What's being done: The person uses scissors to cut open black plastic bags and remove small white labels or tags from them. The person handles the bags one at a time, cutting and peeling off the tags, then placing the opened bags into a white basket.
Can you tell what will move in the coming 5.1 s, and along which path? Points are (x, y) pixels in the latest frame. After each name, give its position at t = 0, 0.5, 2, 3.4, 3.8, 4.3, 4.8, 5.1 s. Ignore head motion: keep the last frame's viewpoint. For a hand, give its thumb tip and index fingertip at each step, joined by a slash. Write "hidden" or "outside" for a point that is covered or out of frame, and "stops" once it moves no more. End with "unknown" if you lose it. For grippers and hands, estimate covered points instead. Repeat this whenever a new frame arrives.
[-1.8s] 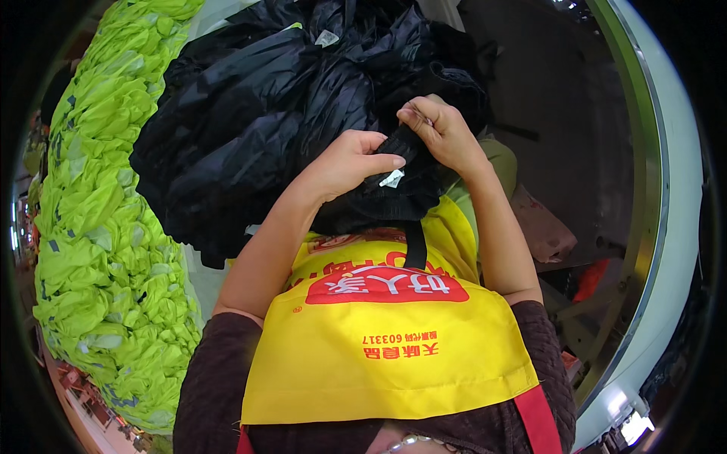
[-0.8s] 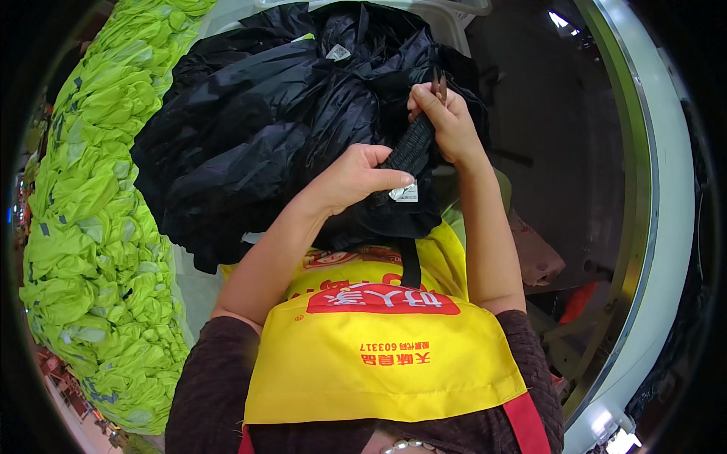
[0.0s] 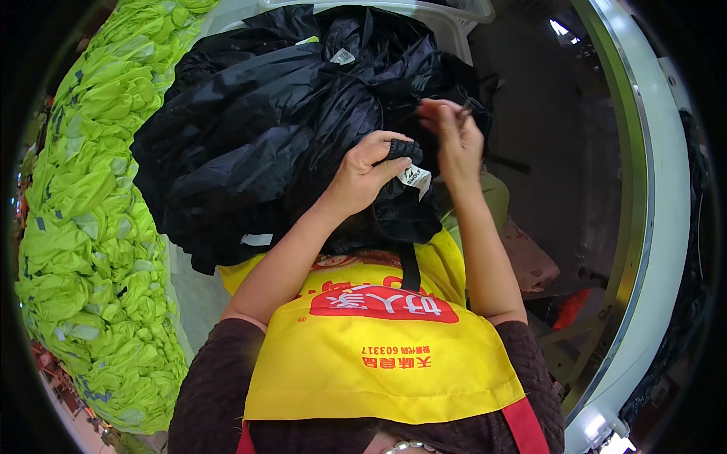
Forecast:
small thread snips: (463, 111) (436, 149) (428, 162) (434, 161) (433, 161) (440, 153) (418, 167) (428, 167)
black garment with elastic waistband and white tag: (402, 170) (404, 196) (409, 185) (410, 193) (408, 205) (411, 194) stops
left hand: (405, 166)/(410, 156) (405, 169)/(412, 160) (405, 180)/(412, 174) (406, 186)/(413, 178) (415, 184)/(416, 181) (410, 181)/(414, 180) (407, 185)/(411, 180) (408, 188)/(413, 182)
right hand: (445, 107)/(430, 102) (406, 147)/(407, 141) (441, 170)/(440, 168) (428, 176)/(432, 163) (417, 161)/(425, 164) (452, 162)/(443, 159) (431, 178)/(432, 171) (440, 175)/(439, 174)

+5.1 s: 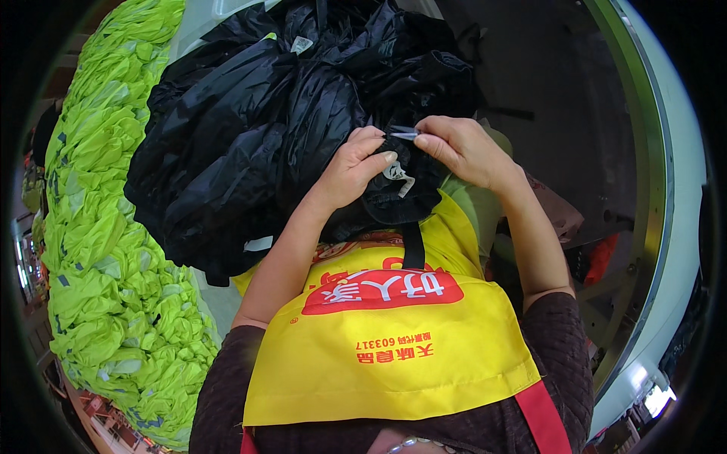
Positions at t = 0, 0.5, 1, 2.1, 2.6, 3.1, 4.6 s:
small thread snips: (406, 134) (398, 141) (413, 128) (385, 194) (424, 151) (383, 136) (393, 118)
black garment with elastic waistband and white tag: (400, 170) (404, 179) (405, 177) (342, 158) (366, 157) (364, 170) (377, 176)
left hand: (391, 161)/(396, 153) (391, 164)/(397, 154) (395, 165)/(394, 157) (304, 123)/(321, 113) (354, 131)/(375, 127) (358, 136)/(372, 124) (371, 143)/(379, 135)
right hand: (418, 139)/(420, 138) (410, 146)/(426, 148) (401, 144)/(400, 136) (371, 185)/(372, 178) (391, 157)/(396, 140) (359, 133)/(360, 128) (371, 139)/(394, 135)

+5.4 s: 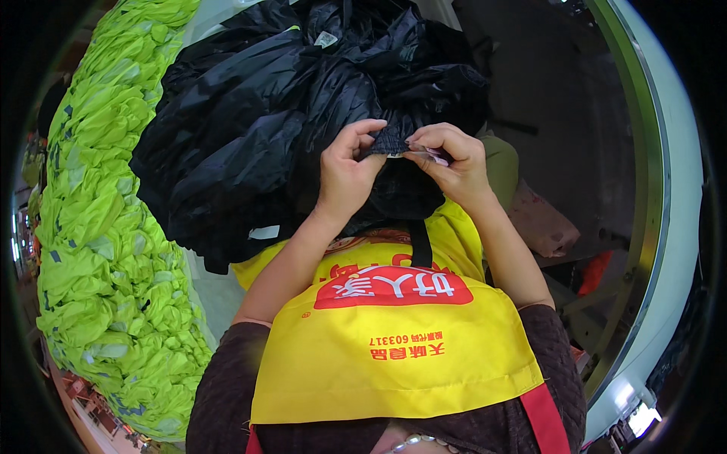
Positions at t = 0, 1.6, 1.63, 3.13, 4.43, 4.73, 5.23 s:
small thread snips: (429, 154) (479, 92) (489, 93) (419, 62) (409, 75) (401, 75) (393, 65)
black garment with elastic waistband and white tag: (392, 159) (414, 152) (415, 156) hidden hidden hidden hidden
left hand: (383, 153)/(381, 123) (396, 160)/(386, 125) (390, 166)/(381, 137) (385, 167)/(386, 158) (394, 144)/(386, 156) (403, 147)/(400, 147) (381, 147)/(369, 144)
right hand: (414, 155)/(418, 143) (436, 114)/(443, 114) (436, 116)/(444, 115) (406, 75)/(417, 65) (384, 77)/(387, 77) (381, 79)/(387, 79) (371, 72)/(381, 75)

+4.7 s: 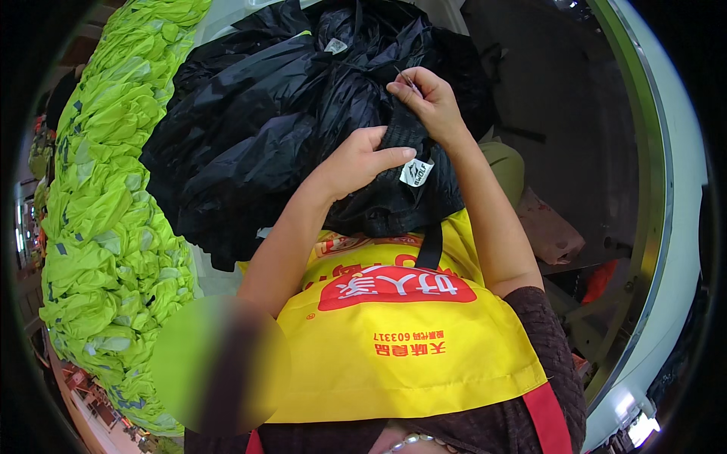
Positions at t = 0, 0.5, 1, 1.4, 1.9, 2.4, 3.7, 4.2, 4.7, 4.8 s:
small thread snips: (410, 84) (402, 74) (441, 48) (414, 67) (399, 71) (422, 85) (449, 103) (456, 107) (421, 134) (426, 131)
black garment with elastic waistband and white tag: (406, 136) (398, 126) (408, 114) (398, 123) (412, 131) (414, 133) (419, 142) (412, 139) (416, 147) (417, 145)
left hand: (411, 155)/(408, 154) (389, 154)/(378, 151) (396, 144)/(377, 152) (411, 152)/(406, 155) (417, 154)/(412, 152) (407, 147)/(410, 135) (412, 154)/(410, 146) (409, 150)/(406, 145) (413, 158)/(411, 148) (412, 158)/(411, 147)
right hand: (390, 88)/(396, 87) (380, 80)/(390, 83) (413, 50)/(414, 51) (392, 66)/(398, 70) (375, 72)/(381, 74) (409, 83)/(395, 84) (424, 117)/(417, 109) (469, 110)/(449, 121) (436, 138)/(438, 146) (443, 128)/(441, 139)

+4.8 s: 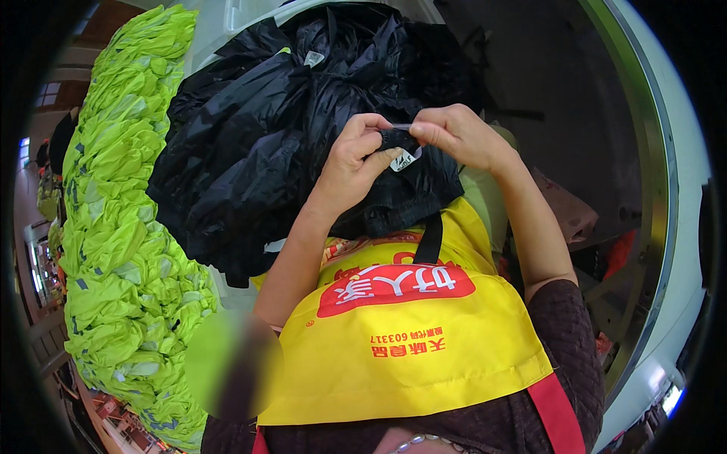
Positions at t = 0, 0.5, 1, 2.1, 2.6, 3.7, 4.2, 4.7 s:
small thread snips: (403, 127) (393, 110) (399, 95) (406, 112) (417, 83) (400, 118) (399, 128) (395, 115)
black garment with elastic waistband and white tag: (398, 143) (383, 140) (380, 137) (382, 137) (385, 137) (386, 138) (390, 142) (390, 142)
left hand: (395, 156)/(392, 146) (388, 152)/(374, 141) (389, 159)/(383, 154) (397, 146)/(397, 133) (394, 147)/(397, 141) (393, 150)/(396, 142) (396, 158)/(395, 152) (396, 160)/(394, 153)
right hand: (418, 121)/(422, 133) (385, 126)/(389, 130) (379, 108)/(387, 115) (380, 122)/(378, 116) (417, 98)/(404, 96) (412, 126)/(412, 122) (409, 136)/(411, 133) (405, 124)/(407, 121)

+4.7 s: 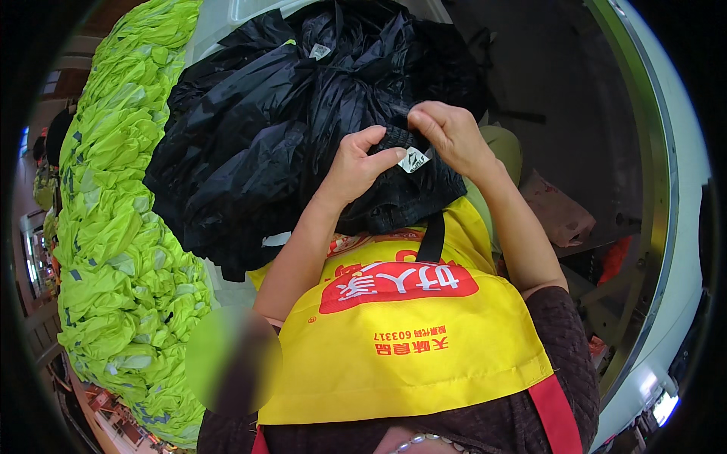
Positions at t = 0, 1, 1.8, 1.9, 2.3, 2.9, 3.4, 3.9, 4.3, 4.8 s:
small thread snips: (403, 111) (430, 111) (420, 116) (412, 127) (408, 125) (434, 119) (413, 113) (463, 154) (442, 179) (460, 144)
black garment with elastic waistband and white tag: (396, 138) (391, 133) (397, 138) (399, 141) (400, 143) (399, 144) (399, 138) (357, 140) (358, 157) (372, 140)
left hand: (401, 157)/(400, 149) (396, 151)/(401, 133) (401, 159)/(408, 136) (403, 159)/(410, 137) (400, 164)/(410, 141) (402, 163)/(408, 148) (401, 165)/(393, 142) (288, 137)/(285, 129) (308, 140)/(303, 117) (320, 132)/(319, 101)
right hand: (413, 121)/(415, 118) (415, 124)/(412, 116) (428, 125)/(430, 128) (426, 129)/(426, 129) (421, 127)/(424, 129) (413, 122)/(415, 124) (412, 125)/(397, 104) (442, 147)/(444, 142) (428, 175)/(432, 163) (447, 152)/(448, 133)

